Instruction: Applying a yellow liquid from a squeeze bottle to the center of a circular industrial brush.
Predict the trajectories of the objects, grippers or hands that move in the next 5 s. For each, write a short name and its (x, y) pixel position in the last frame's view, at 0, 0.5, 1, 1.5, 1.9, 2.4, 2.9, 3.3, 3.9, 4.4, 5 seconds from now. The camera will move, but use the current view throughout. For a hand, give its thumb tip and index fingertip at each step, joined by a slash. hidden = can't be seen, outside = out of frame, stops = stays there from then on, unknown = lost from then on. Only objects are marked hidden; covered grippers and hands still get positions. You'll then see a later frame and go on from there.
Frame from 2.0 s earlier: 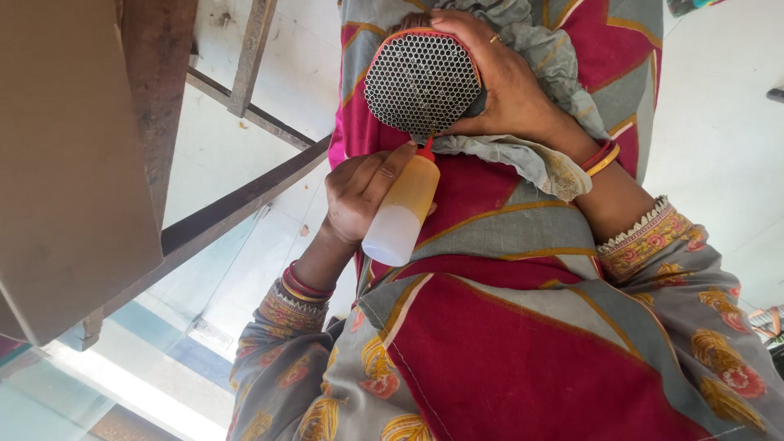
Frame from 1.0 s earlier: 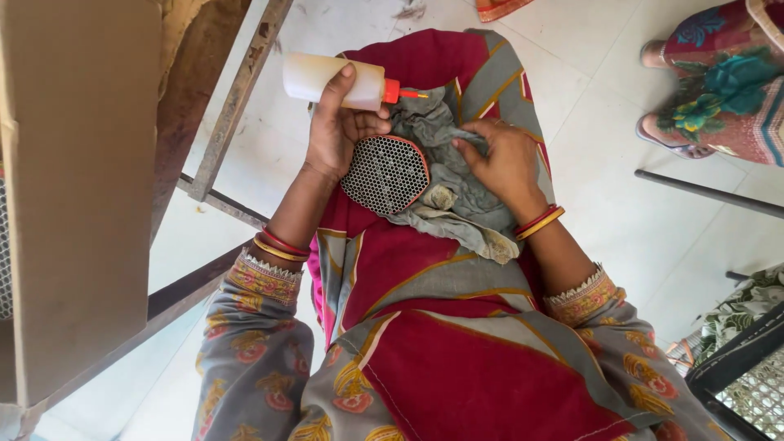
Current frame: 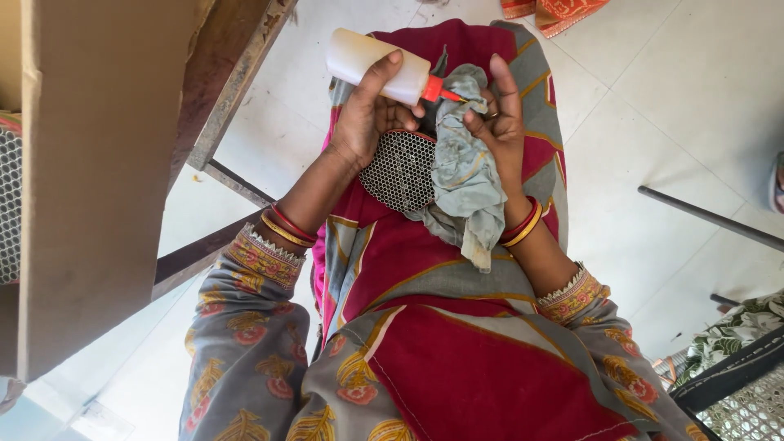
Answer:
squeeze bottle with red nozzle: (386, 70) (365, 72) (350, 61) (353, 75) (335, 85) (316, 96) (286, 162) (316, 184) (373, 197) (385, 202) (386, 204)
round honeycomb brush with orange band: (399, 170) (399, 170) (399, 170) (399, 170) (416, 163) (414, 171) (414, 142) (422, 149) (427, 157) stops
crumpled grey rag: (467, 165) (474, 164) (465, 139) (527, 140) stops
left hand: (387, 55)/(420, 86) (358, 56)/(409, 79) (328, 47)/(384, 57) (334, 59)/(395, 78) (316, 74)/(372, 79) (291, 85)/(353, 85) (284, 164)/(337, 130) (336, 183)/(340, 144) (407, 191)/(377, 137) (421, 191)/(390, 147) (422, 194)/(392, 152)
right hand: (464, 114)/(496, 59) (486, 114)/(501, 98) (420, 207)/(442, 123) (560, 168)/(558, 122) (404, 207)/(442, 106) (409, 221)/(450, 122) (399, 184)/(455, 116) (409, 187)/(457, 130) (413, 196)/(448, 143) stops

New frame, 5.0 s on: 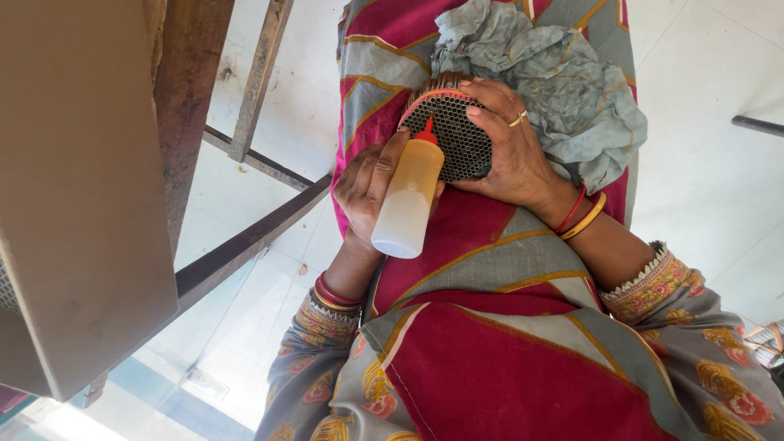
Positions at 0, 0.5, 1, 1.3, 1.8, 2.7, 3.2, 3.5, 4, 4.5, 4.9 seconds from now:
squeeze bottle with red nozzle: (409, 194) (411, 197) (412, 204) (416, 197) (409, 215) (417, 205) (420, 208) (417, 213) stops
left hand: (446, 176)/(406, 138) (448, 182)/(406, 135) (448, 184)/(407, 141) (453, 181)/(410, 133) (444, 199)/(418, 168) (450, 192)/(414, 147) (452, 194)/(414, 148) (450, 196)/(415, 155) (452, 197)/(414, 149) (453, 199)/(417, 153) (453, 202)/(419, 154)
right hand: (443, 177)/(467, 112) (443, 176)/(470, 111) (442, 176)/(472, 110) (441, 175)/(471, 112) (444, 172)/(476, 106) (444, 173)/(474, 109) (445, 173)/(474, 109) (444, 171)/(473, 106) (444, 171)/(474, 105) stops

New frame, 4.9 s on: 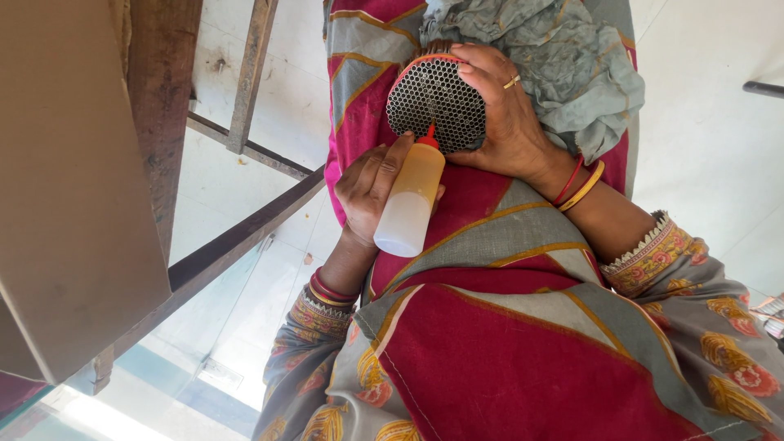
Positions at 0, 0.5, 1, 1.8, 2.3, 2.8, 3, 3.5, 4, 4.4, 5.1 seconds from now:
squeeze bottle with red nozzle: (410, 196) (412, 198) (412, 199) (411, 204) (409, 206) (410, 209) (411, 206) (411, 208) (405, 214) (381, 165) (393, 165)
left hand: (444, 181)/(405, 133) (444, 183)/(408, 138) (445, 185)/(410, 139) (446, 193)/(413, 146) (444, 196)/(412, 145) (448, 203)/(416, 148) (446, 199)/(416, 144) (446, 200)/(417, 148) (445, 208)/(417, 158) (416, 148)/(373, 102) (426, 147)/(386, 105)
right hand: (436, 154)/(461, 72) (433, 149)/(465, 71) (431, 146)/(466, 68) (433, 145)/(470, 61) (435, 144)/(472, 60) (435, 139)/(476, 56) (435, 140)/(475, 57) (436, 138)/(478, 56) (433, 140)/(473, 61) (440, 150)/(459, 79) (438, 149)/(458, 81)

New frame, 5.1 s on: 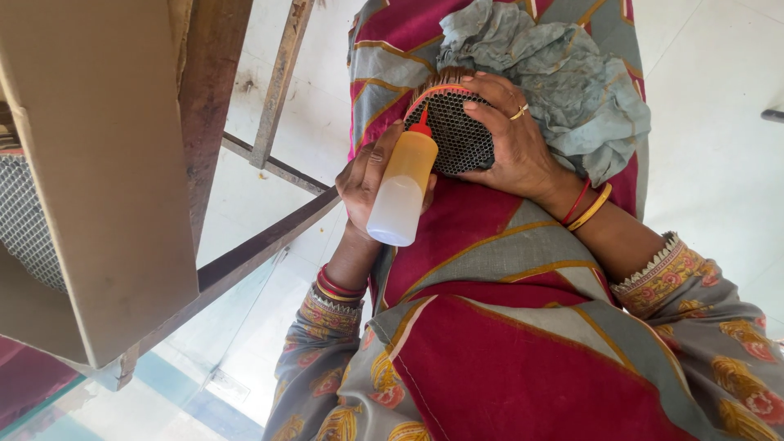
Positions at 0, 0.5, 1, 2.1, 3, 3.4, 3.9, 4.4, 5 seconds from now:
squeeze bottle with red nozzle: (403, 184) (406, 188) (408, 193) (415, 194) (416, 198) (416, 201) (417, 205) stops
left hand: (434, 167)/(397, 128) (438, 168)/(403, 132) (441, 173)/(411, 142) (445, 178)/(408, 136) (445, 185)/(409, 144) (447, 189)/(411, 146) (446, 191)/(411, 148) stops

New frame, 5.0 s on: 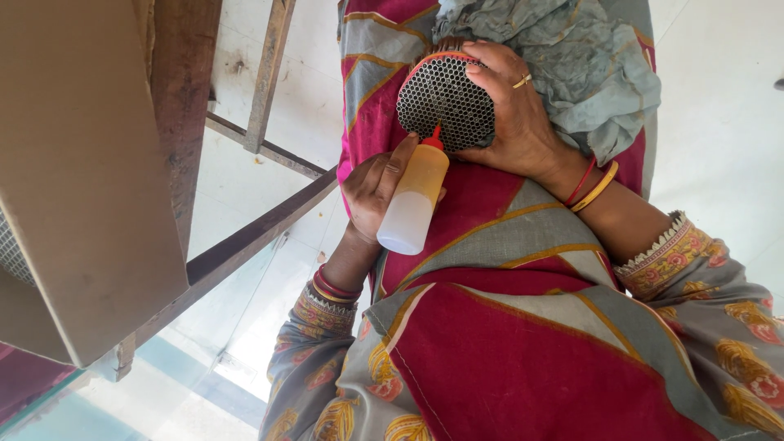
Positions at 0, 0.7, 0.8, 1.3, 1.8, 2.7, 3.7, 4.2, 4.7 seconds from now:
squeeze bottle with red nozzle: (414, 195) (413, 204) (412, 203) (413, 204) (414, 207) (411, 210) (414, 213) (379, 172) (396, 160)
left hand: (445, 180)/(410, 135) (445, 190)/(413, 141) (446, 192)/(413, 143) (448, 196)/(416, 143) (448, 199)/(418, 146) (446, 203)/(417, 150) (443, 206)/(420, 153) (409, 158)/(373, 114) (431, 141)/(388, 102)

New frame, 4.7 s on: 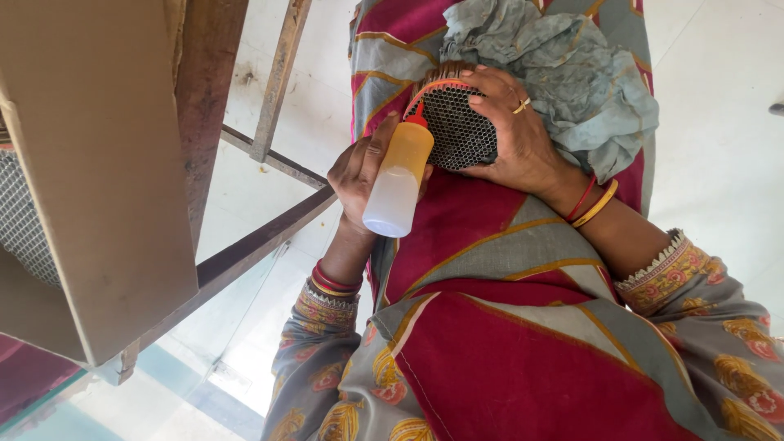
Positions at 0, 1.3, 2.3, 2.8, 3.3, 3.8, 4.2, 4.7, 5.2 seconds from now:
squeeze bottle with red nozzle: (399, 175) (404, 185) (407, 191) (407, 194) (409, 200) (411, 204) (412, 205) (412, 207) (412, 212)
left hand: (433, 157)/(393, 120) (440, 170)/(402, 128) (442, 177)/(405, 133) (443, 180)/(406, 140) (443, 186)/(408, 149) (447, 191)/(409, 147) (444, 190)/(410, 150) (444, 193)/(410, 149) (445, 198)/(411, 153)

